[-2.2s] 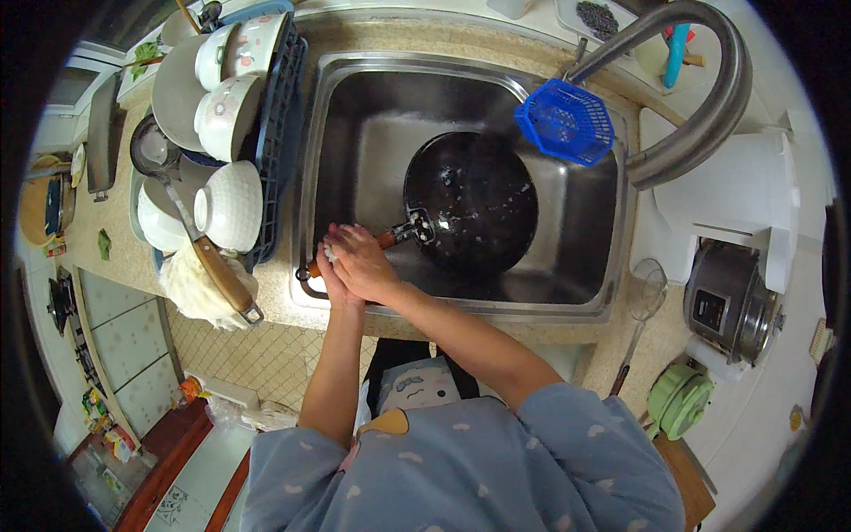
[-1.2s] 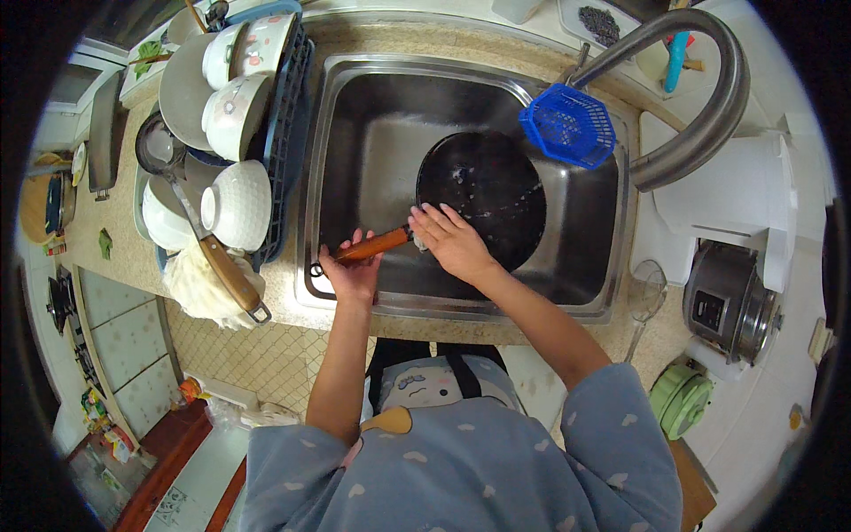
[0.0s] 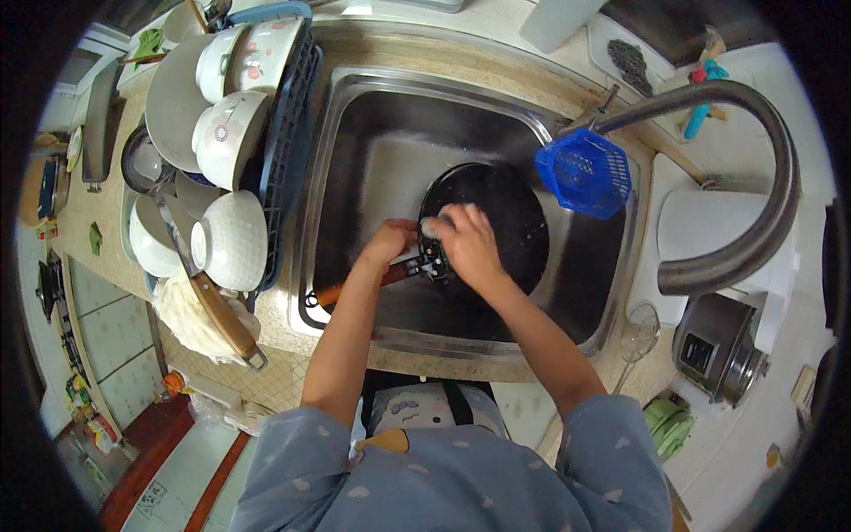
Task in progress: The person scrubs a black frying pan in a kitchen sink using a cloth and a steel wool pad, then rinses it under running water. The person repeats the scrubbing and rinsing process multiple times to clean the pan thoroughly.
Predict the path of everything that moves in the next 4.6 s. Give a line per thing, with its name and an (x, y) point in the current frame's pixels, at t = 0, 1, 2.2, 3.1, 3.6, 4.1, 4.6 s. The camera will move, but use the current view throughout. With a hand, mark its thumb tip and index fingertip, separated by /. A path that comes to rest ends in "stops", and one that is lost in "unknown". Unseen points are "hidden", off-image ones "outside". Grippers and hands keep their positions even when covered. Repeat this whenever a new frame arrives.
small white cloth: (431, 227) (450, 182) (481, 241) (471, 249) (508, 228) (543, 208) (575, 189)
left hand: (410, 230)/(417, 225) (399, 217)/(428, 229) (411, 213)/(417, 208) (499, 276)/(507, 270) (500, 249)/(498, 244) (515, 257)/(518, 241) (500, 258)/(506, 246)
right hand: (447, 232)/(438, 224) (456, 190)/(457, 189) (475, 243)/(470, 237) (465, 276)/(463, 270) (505, 264)/(504, 257) (567, 189)/(589, 173) (641, 83)/(642, 79)

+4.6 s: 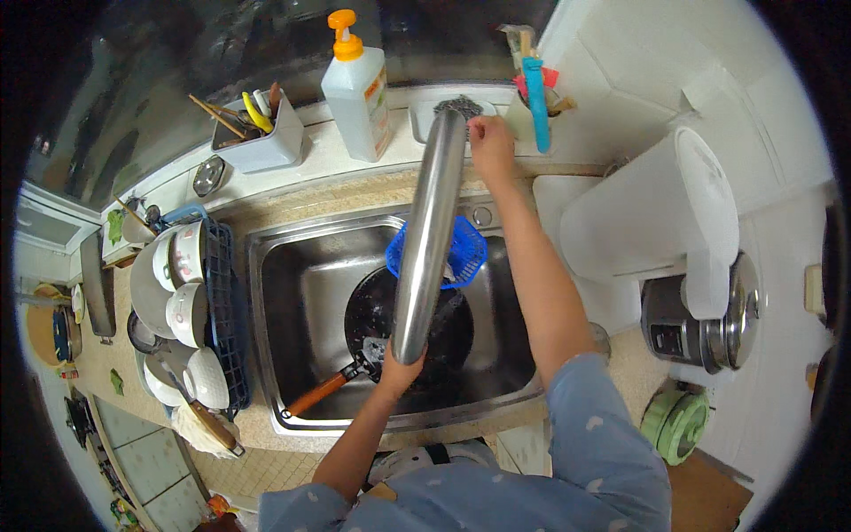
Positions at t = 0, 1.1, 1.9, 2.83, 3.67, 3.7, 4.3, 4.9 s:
black frying pan with wooden handle: (399, 326) (406, 324) (403, 325) (408, 325) (415, 326) (415, 325) (369, 326) (351, 347)
steel wool pad: (460, 108) (409, 344) (347, 313) (356, 307) (360, 340) (359, 337) (321, 345) (332, 321)
left hand: (416, 340)/(418, 329) (339, 325)/(345, 320) (334, 326)/(359, 324) (332, 328)/(365, 327) (336, 327)/(369, 324) (336, 326)/(369, 324) (323, 346)/(329, 338) (306, 365)/(323, 380)
right hand: (471, 130)/(471, 126) (426, 361)/(430, 352) (353, 322)/(352, 312) (358, 313)/(362, 301) (362, 342)/(361, 336) (360, 340)/(360, 333) (320, 348)/(322, 336) (327, 326)/(326, 312)

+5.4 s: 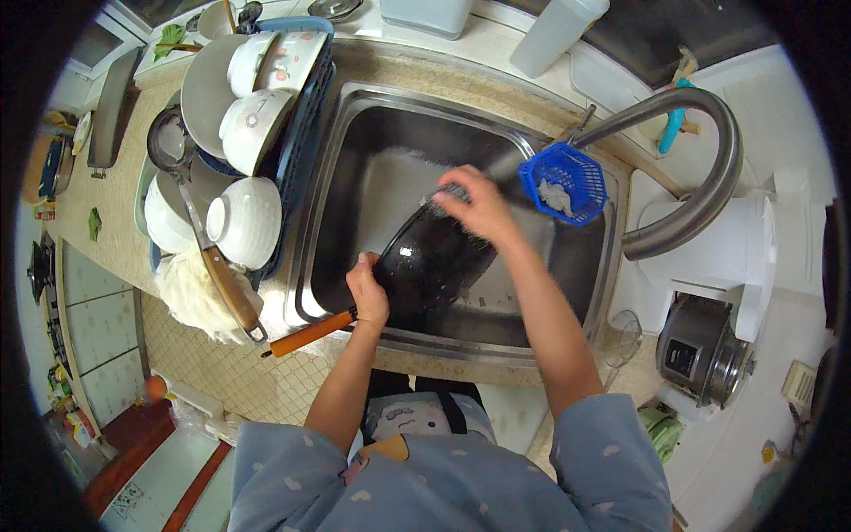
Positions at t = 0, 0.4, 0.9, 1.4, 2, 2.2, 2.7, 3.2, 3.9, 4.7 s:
black frying pan with wooden handle: (433, 257) (452, 243) (445, 257) (442, 258) (460, 251) (456, 256) (450, 253) (443, 251) (431, 240) (426, 238)
steel wool pad: (449, 196) (392, 261) (427, 224) (444, 212) (392, 260) (407, 241) (510, 201) (487, 201) (470, 216) (470, 217)
left hand: (358, 256)/(380, 263) (368, 249)/(390, 258) (371, 251)/(392, 257) (371, 250)/(393, 259) (369, 249)/(393, 257) (368, 252)/(391, 259) (376, 249)/(391, 262) (431, 210)/(413, 227) (416, 195)/(390, 216) (397, 191)/(383, 205)
right hand: (438, 200)/(444, 187) (396, 264)/(393, 247) (420, 232)/(426, 215) (437, 212)/(442, 201) (394, 251)/(402, 240) (406, 239)/(413, 231) (510, 184)/(511, 183) (484, 187)/(484, 188) (476, 191)/(465, 192) (474, 188)/(462, 189)

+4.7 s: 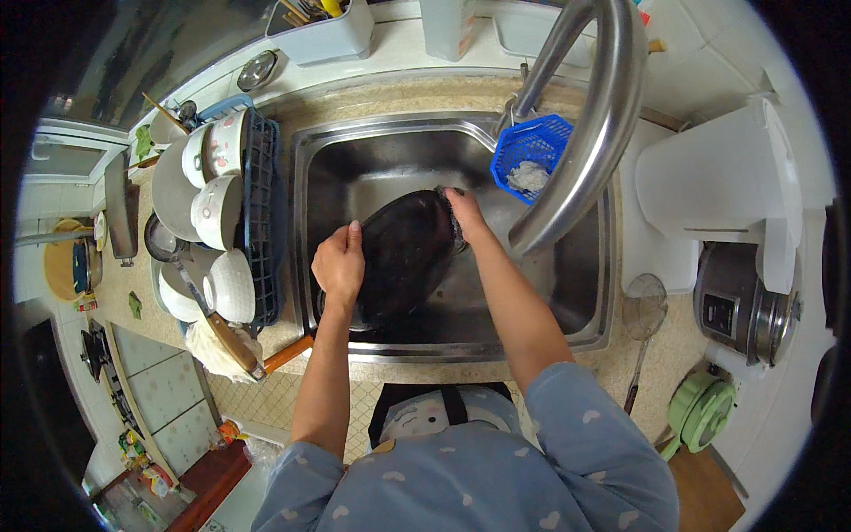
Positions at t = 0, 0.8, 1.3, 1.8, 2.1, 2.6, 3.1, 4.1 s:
black frying pan with wooden handle: (398, 255) (398, 259) (416, 246) (423, 252) stops
steel wool pad: (453, 217) (408, 187) (375, 239) (372, 269) (413, 195) (394, 241) (444, 176) (492, 211)
left hand: (354, 222)/(353, 236) (336, 248)/(352, 254) (349, 245)/(366, 245) (353, 262)/(376, 273) (358, 256)/(376, 271) (356, 258)/(374, 273) (358, 251)/(375, 268) (357, 241)/(370, 255)
right hand: (448, 188)/(439, 192) (400, 186)/(409, 176) (377, 236)/(376, 209) (378, 274)/(380, 260) (409, 199)/(416, 190) (391, 245)/(398, 234) (436, 177)/(441, 170) (491, 208)/(499, 207)

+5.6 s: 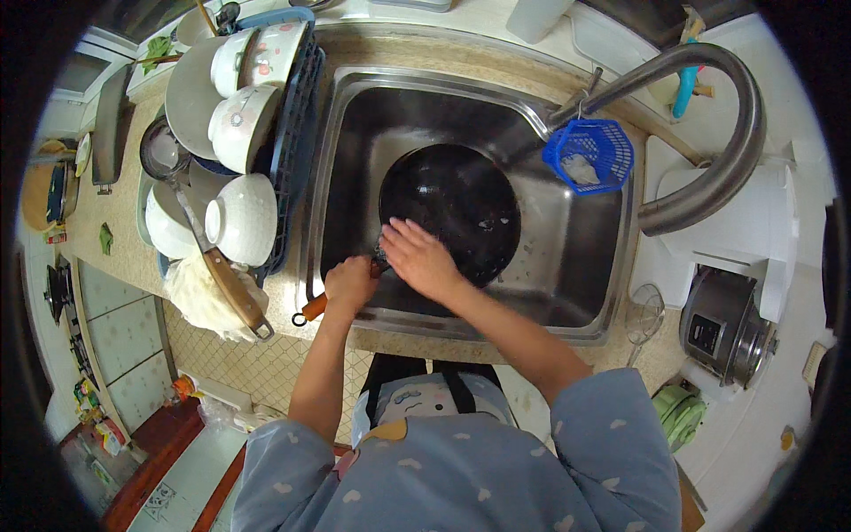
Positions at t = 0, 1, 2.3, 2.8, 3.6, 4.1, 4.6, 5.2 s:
black frying pan with wooden handle: (449, 214) (450, 213) (450, 210) (454, 209) (470, 199) (464, 197) (470, 199) (472, 195)
steel wool pad: (382, 249) (393, 258) (446, 204) (523, 204) (521, 224) (526, 200) (500, 225) (450, 260)
left hand: (372, 277)/(365, 271) (374, 274)/(369, 271) (368, 272)/(363, 272) (369, 274)/(364, 273) (391, 262)/(392, 249) (400, 275)/(401, 264) (414, 289)/(414, 273) (430, 290)/(427, 277)
right hand: (396, 253)/(389, 232) (406, 264)/(397, 257) (451, 221)/(455, 195) (520, 206)/(517, 205) (510, 238)/(532, 221) (523, 221)/(534, 205) (486, 237)/(517, 225) (455, 249)/(454, 252)

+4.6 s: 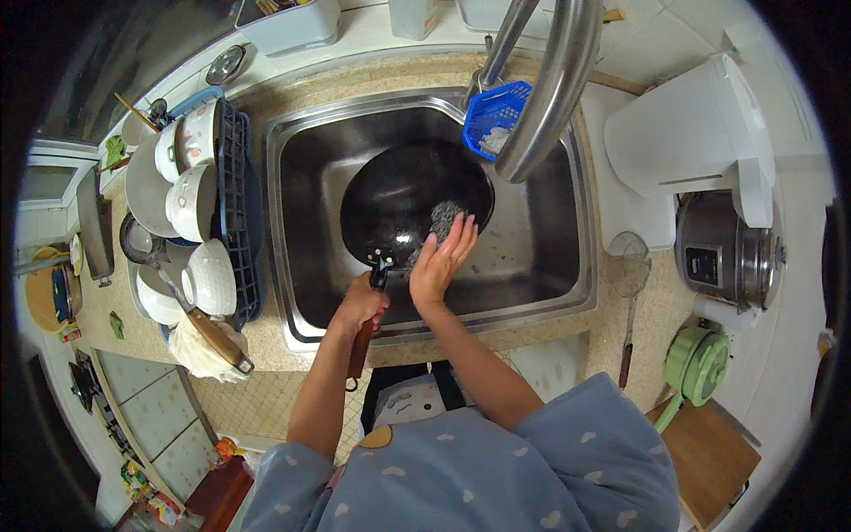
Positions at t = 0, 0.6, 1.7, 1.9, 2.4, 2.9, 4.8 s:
black frying pan with wooden handle: (416, 203) (415, 200) (412, 201) (412, 201) (399, 204) (394, 222) (404, 214)
steel wool pad: (444, 219) (415, 266) (437, 258) (492, 212) (461, 230) (470, 236) (363, 187)
left hand: (386, 302)/(383, 287) (399, 299)/(394, 288) (409, 296)/(402, 289) (405, 300)/(394, 299) (381, 305)/(371, 300) (368, 288)/(342, 270) (432, 255)/(393, 215)
right hand: (434, 235)/(461, 214) (415, 255)/(420, 257) (446, 240)/(477, 236) (495, 200)/(496, 200) (473, 210)/(459, 206) (480, 221)/(472, 218) (364, 180)/(369, 179)

